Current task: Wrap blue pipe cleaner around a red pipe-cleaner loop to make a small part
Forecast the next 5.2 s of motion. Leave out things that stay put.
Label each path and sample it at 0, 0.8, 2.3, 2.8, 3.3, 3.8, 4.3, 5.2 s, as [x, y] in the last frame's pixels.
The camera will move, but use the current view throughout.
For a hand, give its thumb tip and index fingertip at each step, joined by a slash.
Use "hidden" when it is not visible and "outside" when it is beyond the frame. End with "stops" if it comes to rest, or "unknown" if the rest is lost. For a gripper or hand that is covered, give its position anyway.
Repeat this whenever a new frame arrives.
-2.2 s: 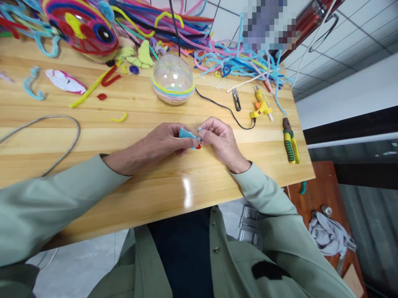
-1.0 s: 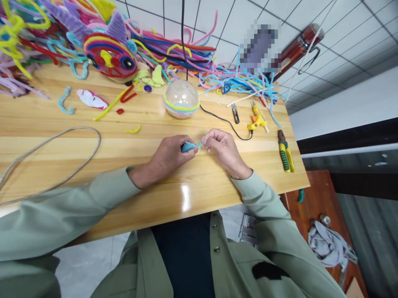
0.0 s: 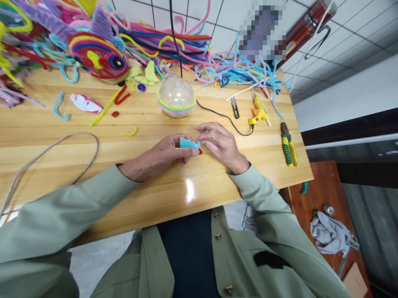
blue pipe-cleaner wrapped part with red loop: [190, 145] [187, 140] [183, 138] [190, 142] [193, 145] stops
left hand: [202, 155]/[192, 152] [202, 148]/[189, 148] [198, 140]/[191, 144] [196, 135]/[191, 142] [200, 141]/[190, 144] [202, 143]/[192, 146] [198, 137]/[189, 143] [199, 140]/[189, 143]
right hand: [201, 140]/[194, 142] [196, 141]/[195, 141] [192, 146]/[194, 141] [189, 144]/[197, 141] [193, 144]/[197, 136] [193, 141]/[197, 135] [194, 142]/[199, 132] [194, 138]/[198, 133]

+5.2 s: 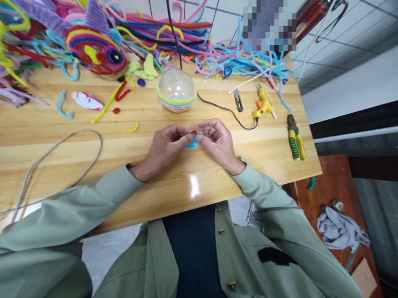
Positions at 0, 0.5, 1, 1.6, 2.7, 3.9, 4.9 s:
right hand: [195, 133]/[199, 127] [198, 131]/[198, 134] [194, 133]/[195, 138] [192, 136]/[193, 136] [198, 130]/[197, 133] [196, 133]/[198, 140] [196, 132]/[196, 134]

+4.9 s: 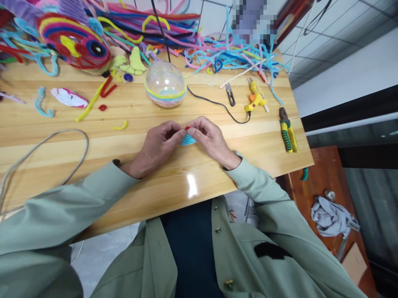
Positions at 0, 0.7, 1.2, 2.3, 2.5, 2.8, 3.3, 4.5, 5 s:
blue pipe-cleaner wrapped part with red loop: [188, 137] [190, 136] [188, 135] [180, 127] [182, 126] [184, 130] [186, 123] [187, 123] [190, 123]
left hand: [190, 130]/[184, 137] [194, 131]/[185, 137] [194, 130]/[182, 135] [189, 126]/[178, 134] [190, 127]/[180, 135] [186, 124]/[180, 138] [192, 129]/[185, 133] [184, 132]/[183, 113] [190, 128]/[187, 118]
right hand: [188, 127]/[189, 130] [187, 126]/[191, 130] [185, 127]/[190, 129] [241, 85]/[241, 86] [218, 96]/[221, 95] [186, 117]/[189, 117] [185, 123]/[190, 110] [187, 118]/[192, 129] [188, 123]/[195, 127]

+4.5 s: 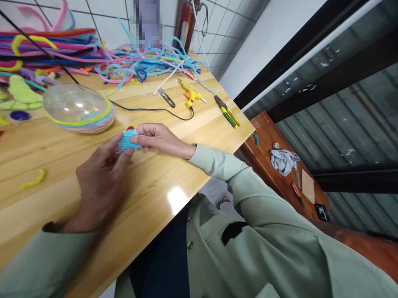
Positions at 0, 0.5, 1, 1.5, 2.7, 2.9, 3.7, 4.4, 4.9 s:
blue pipe-cleaner wrapped part with red loop: [129, 140] [130, 138] [125, 144] [123, 146] [122, 147] [124, 149] [124, 149] [124, 150] [118, 151]
left hand: [131, 150]/[120, 131] [132, 143]/[127, 135] [118, 137]/[117, 147] [122, 139]/[120, 150] [130, 142]/[126, 150] [126, 141]/[122, 147] [130, 144]/[127, 151] [123, 142]/[122, 147] [133, 144]/[125, 154]
right hand: [119, 134]/[138, 143] [123, 139]/[140, 141] [123, 139]/[136, 143] [119, 155]/[134, 148] [119, 158]/[134, 151] [119, 157]/[136, 153] [119, 158]/[138, 153] [119, 158]/[138, 152] [118, 161]/[138, 156]

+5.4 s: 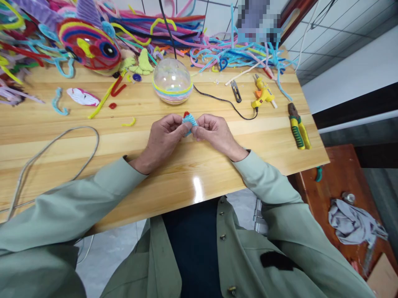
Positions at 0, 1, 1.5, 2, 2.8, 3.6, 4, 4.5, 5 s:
blue pipe-cleaner wrapped part with red loop: [190, 123] [200, 122] [196, 127] [199, 126] [194, 131] [193, 134] [193, 127] [196, 127] [186, 133]
left hand: [197, 121]/[187, 130] [198, 125]/[188, 125] [197, 123]/[187, 130] [197, 130]/[191, 137] [197, 131]/[190, 139] [195, 125]/[188, 132] [199, 130]/[191, 134] [195, 126]/[193, 131] [187, 122]/[185, 130]
right hand: [186, 129]/[195, 131] [188, 124]/[196, 126] [189, 124]/[195, 124] [189, 128]/[194, 128] [191, 123]/[195, 127] [190, 130]/[194, 131] [190, 130]/[200, 135] [192, 131]/[202, 135] [196, 128]/[197, 125]

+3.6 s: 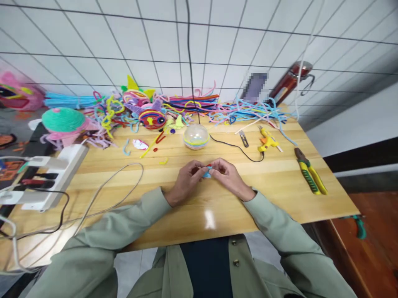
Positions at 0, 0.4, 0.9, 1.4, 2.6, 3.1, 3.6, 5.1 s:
blue pipe-cleaner wrapped part with red loop: [207, 173] [208, 168] [210, 168] [202, 172] [201, 167] [203, 167] [202, 168] [204, 170]
left hand: [209, 167]/[203, 171] [212, 171]/[206, 173] [209, 168]/[207, 171] [203, 165]/[202, 170] [197, 171]/[197, 166] [201, 171]/[200, 166] [202, 169]/[201, 170] [204, 172]/[202, 176]
right hand: [205, 170]/[208, 170] [205, 171]/[212, 173] [207, 170]/[214, 173] [209, 168]/[210, 165] [243, 108]/[243, 108] [251, 119]/[246, 119] [247, 117]/[243, 117] [224, 112]/[222, 115]

